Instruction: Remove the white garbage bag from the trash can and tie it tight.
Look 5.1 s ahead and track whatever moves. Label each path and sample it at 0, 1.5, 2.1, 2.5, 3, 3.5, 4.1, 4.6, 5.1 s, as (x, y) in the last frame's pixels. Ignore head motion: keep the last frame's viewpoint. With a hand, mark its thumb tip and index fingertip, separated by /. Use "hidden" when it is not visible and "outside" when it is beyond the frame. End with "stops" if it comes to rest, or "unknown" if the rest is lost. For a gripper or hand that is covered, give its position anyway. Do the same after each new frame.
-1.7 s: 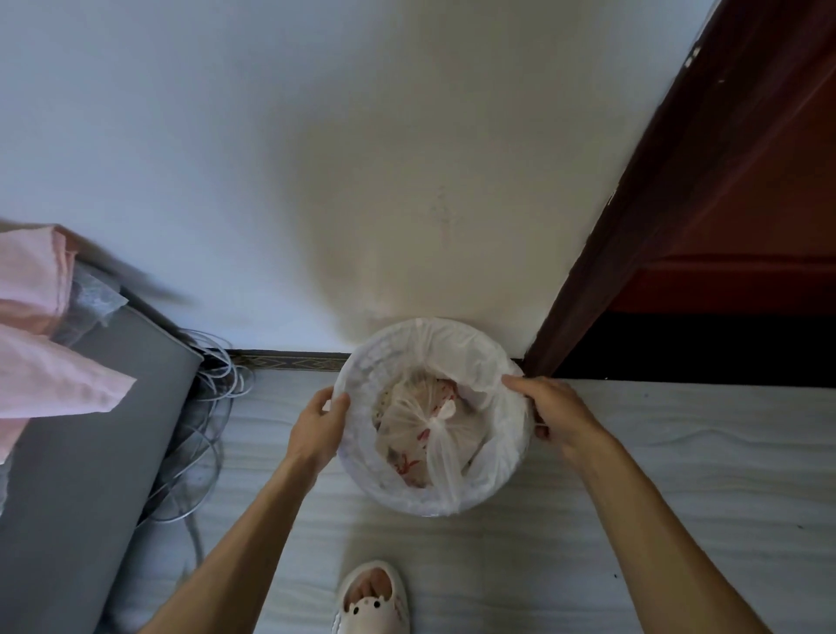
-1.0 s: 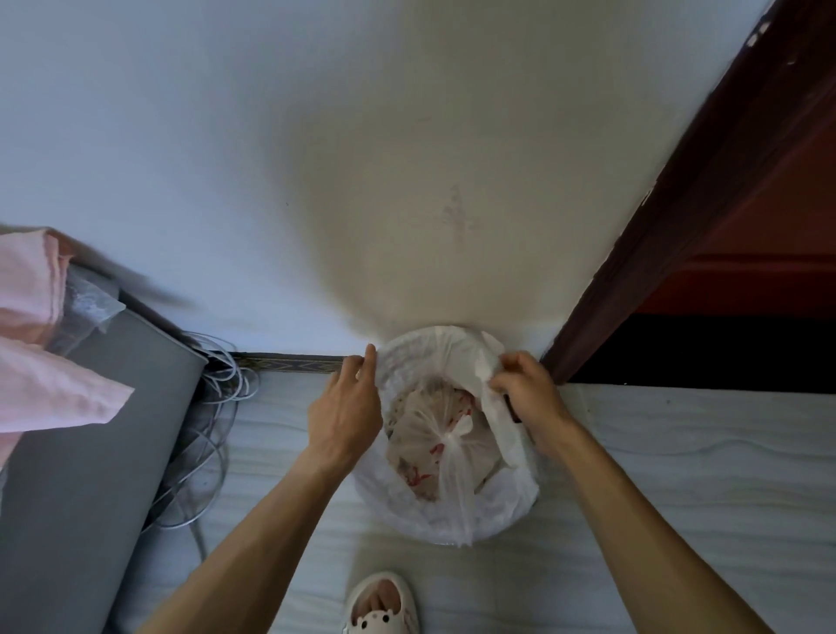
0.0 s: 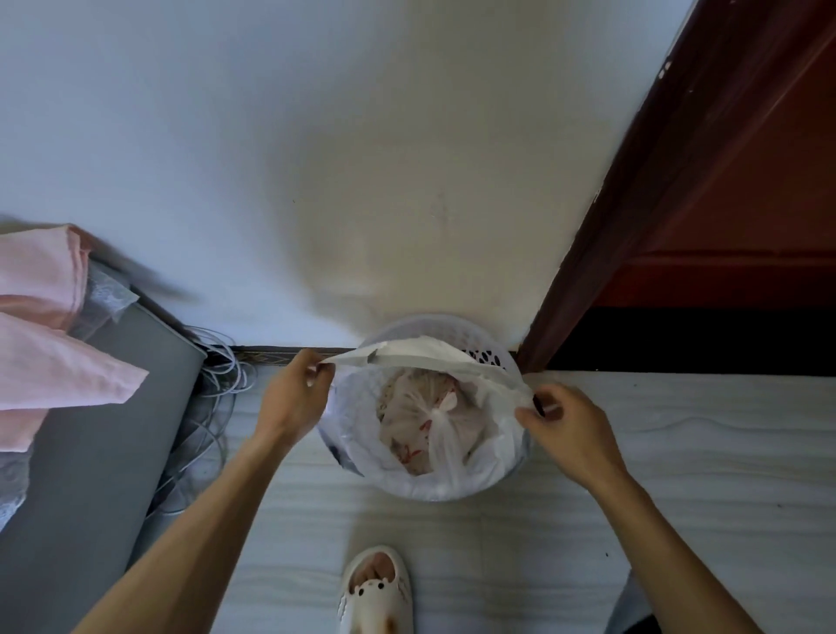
white drawstring garbage bag: (428, 418) (438, 419) (431, 413) (433, 400) (435, 417) (455, 438) (467, 427) (427, 450) (445, 435)
left hand: (328, 363)/(328, 368) (393, 358)/(400, 348) (329, 366)/(334, 343) (318, 320)/(320, 307) (269, 357)/(263, 347) (533, 357)/(518, 332) (484, 387)/(466, 345) (411, 309)/(416, 293) (315, 290)/(318, 277)
right hand: (518, 409)/(527, 403) (492, 356)/(492, 344) (523, 352)/(525, 356) (564, 294)/(552, 323) (614, 352)/(605, 359) (532, 305)/(527, 333) (690, 369)/(684, 374) (371, 360)/(400, 367) (525, 338)/(520, 384)

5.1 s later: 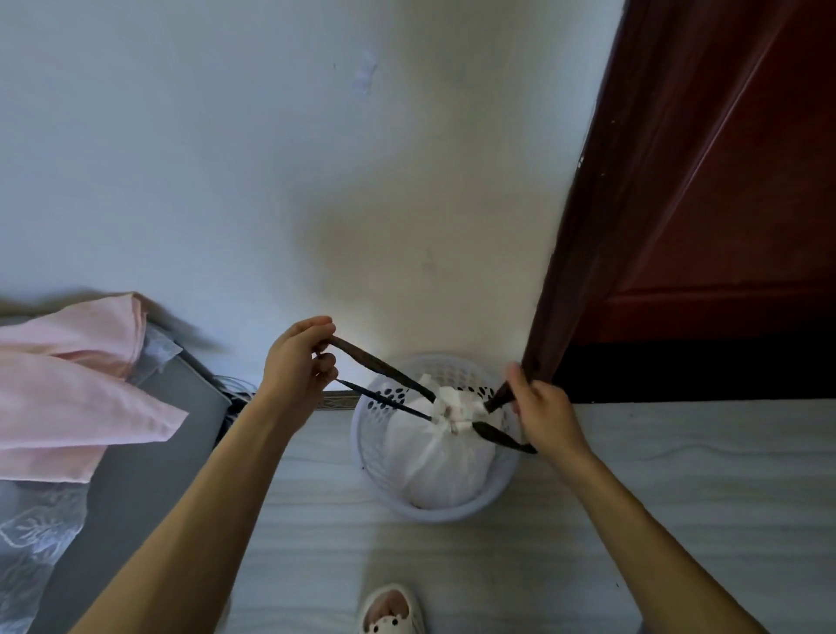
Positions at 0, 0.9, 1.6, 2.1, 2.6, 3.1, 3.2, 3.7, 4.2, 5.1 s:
white drawstring garbage bag: (441, 451) (433, 431) (444, 440) (444, 435) (437, 426) (455, 437) (457, 447) (453, 455) (451, 451) (446, 454)
left hand: (331, 334)/(333, 323) (447, 252)/(450, 238) (424, 332)/(449, 345) (376, 361)/(390, 374) (377, 340)/(378, 355) (438, 336)/(452, 355) (462, 350)/(460, 365) (478, 385)/(488, 368) (473, 389)/(460, 379) (458, 376)/(474, 373)
right hand: (504, 366)/(504, 406) (460, 251)/(462, 281) (472, 375)/(463, 355) (523, 352)/(513, 365) (483, 343)/(479, 347) (492, 342)/(485, 359) (483, 351)/(476, 367) (494, 340)/(471, 371) (510, 361)/(492, 362) (477, 361)/(477, 389)

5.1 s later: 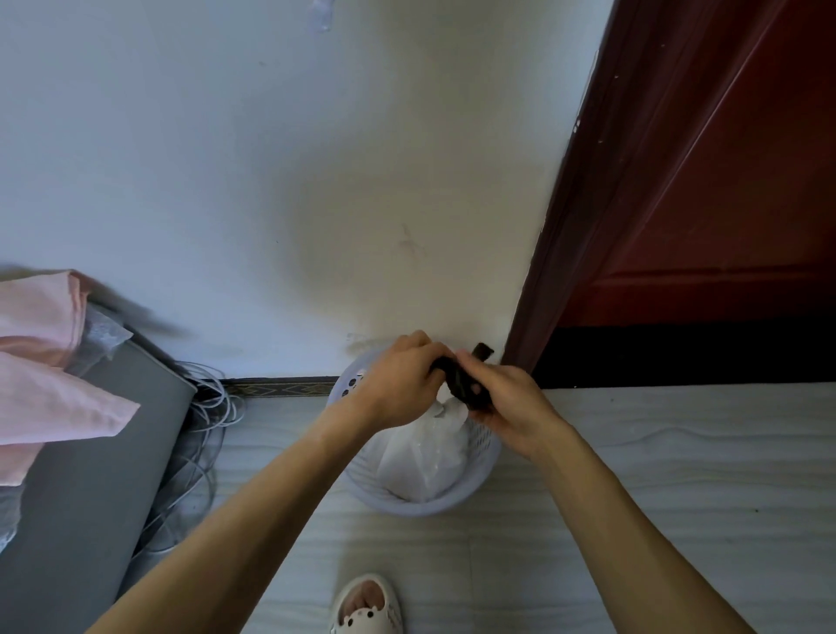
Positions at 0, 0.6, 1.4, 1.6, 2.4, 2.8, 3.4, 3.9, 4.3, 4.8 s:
left hand: (438, 365)/(455, 362) (425, 386)/(428, 396) (453, 372)/(451, 377) (436, 365)/(453, 375) (330, 339)/(334, 339) (335, 394)/(340, 399) (360, 402)/(347, 403) (412, 393)/(423, 401) (397, 369)/(407, 395) (403, 383)/(408, 377)
right hand: (458, 350)/(458, 380) (438, 378)/(429, 378) (459, 364)/(462, 354) (461, 358)/(463, 356) (475, 390)/(480, 420) (521, 392)/(518, 417) (512, 398)/(513, 416) (464, 417)/(459, 414) (465, 395)/(457, 402) (442, 361)/(430, 367)

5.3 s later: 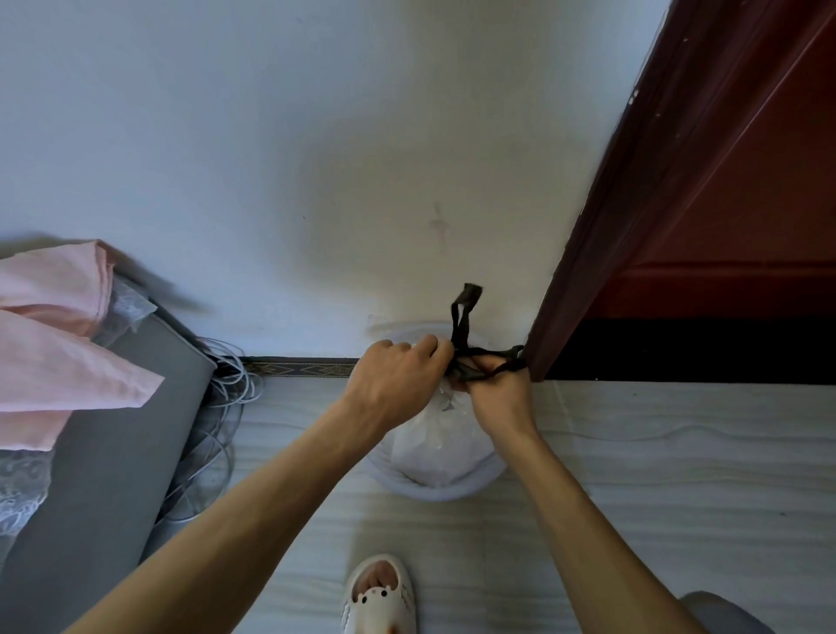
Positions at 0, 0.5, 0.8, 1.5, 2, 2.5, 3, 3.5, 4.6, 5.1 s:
white drawstring garbage bag: (438, 438) (438, 439) (435, 433) (439, 439) (439, 434) (443, 426) (449, 434) (452, 428) (393, 302) (358, 231)
left hand: (423, 361)/(422, 362) (467, 375)/(467, 363) (465, 373)/(467, 368) (451, 375)/(448, 378) (452, 360)/(454, 370) (428, 384)/(428, 389) (470, 373)/(472, 381) (463, 416)/(455, 405) (396, 443)/(378, 397) (342, 371)/(333, 357)
right hand: (457, 366)/(446, 364) (477, 342)/(454, 355) (472, 336)/(450, 350) (463, 373)/(462, 367) (466, 356)/(467, 349) (493, 375)/(494, 376) (506, 351)/(507, 350) (520, 361)/(522, 358) (440, 275)/(433, 309) (455, 238)/(470, 257)

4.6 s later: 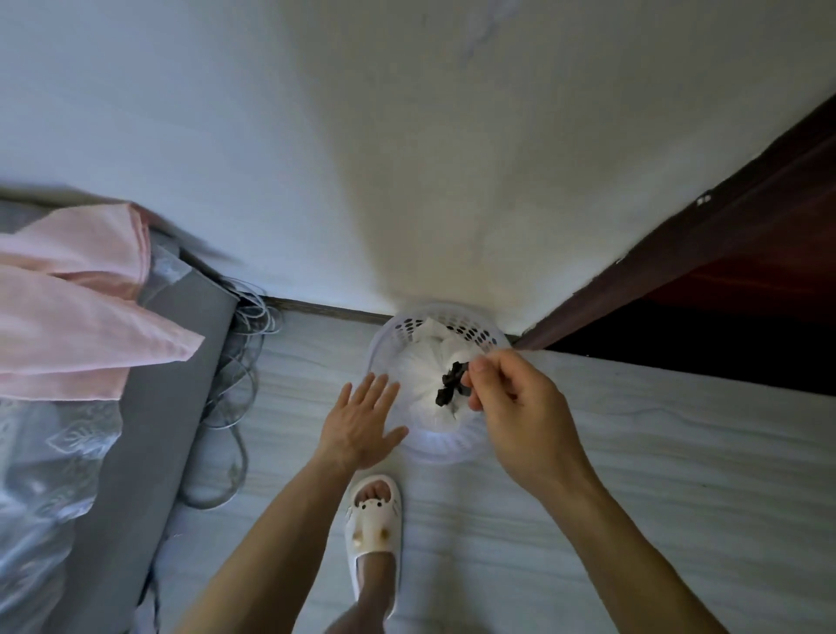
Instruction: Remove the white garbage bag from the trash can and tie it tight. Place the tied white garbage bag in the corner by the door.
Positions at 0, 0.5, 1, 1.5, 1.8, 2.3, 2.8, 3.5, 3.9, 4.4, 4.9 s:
white drawstring garbage bag: (431, 373) (417, 362) (431, 402) (450, 395) (457, 396) (434, 437) hidden hidden hidden hidden hidden
left hand: (407, 422)/(394, 375) (381, 425)/(370, 389) (410, 471)/(383, 404) (436, 483)/(394, 406) (415, 468)/(386, 390) (394, 437)/(372, 389) (299, 475)/(300, 402) unknown
right hand: (476, 356)/(465, 385) (501, 388)/(512, 429) (502, 416)/(522, 460) (553, 423)/(592, 478) (538, 378)/(578, 439) unknown

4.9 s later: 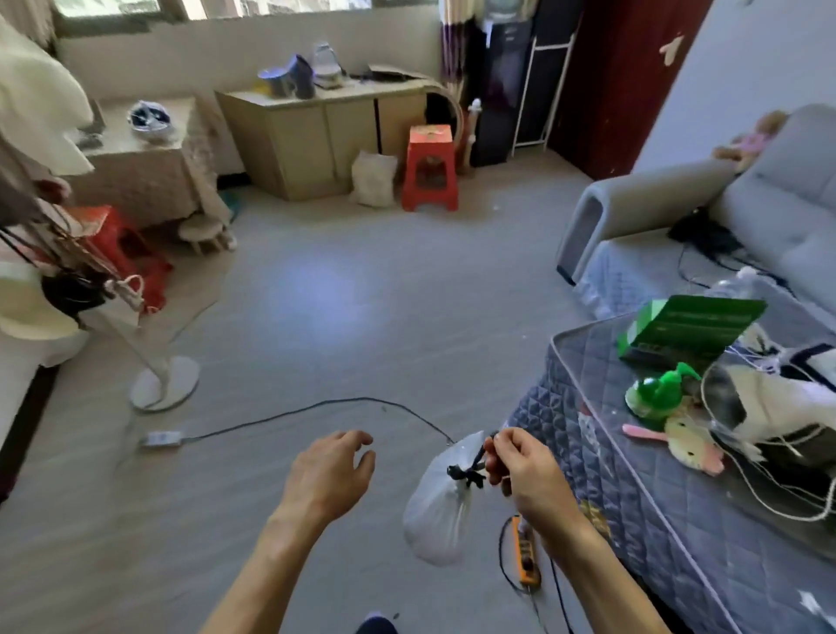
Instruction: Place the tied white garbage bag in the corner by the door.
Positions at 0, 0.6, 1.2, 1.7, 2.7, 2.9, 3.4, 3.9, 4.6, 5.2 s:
white drawstring garbage bag: (441, 503) (438, 231) (472, 119) (510, 79) (608, 50) (620, 56) (641, 87) (649, 124) (644, 143) (645, 138)
left hand: (375, 446)/(372, 431) (390, 210)/(390, 212) (441, 131)/(441, 135) (490, 100)/(491, 104) (592, 70)/(593, 75) (605, 67)/(606, 72) (626, 90)/(629, 93) (645, 124)/(661, 117) (650, 120)/(665, 113) (645, 101)/(655, 102)
right hand: (496, 437)/(483, 460) (468, 203)/(467, 213) (501, 105)/(499, 110) (540, 70)/(540, 69) (625, 45)/(621, 53) (637, 57)/(633, 57) (648, 84)/(644, 90) (658, 124)/(655, 128) (654, 144)/(652, 147) (659, 103)/(660, 108)

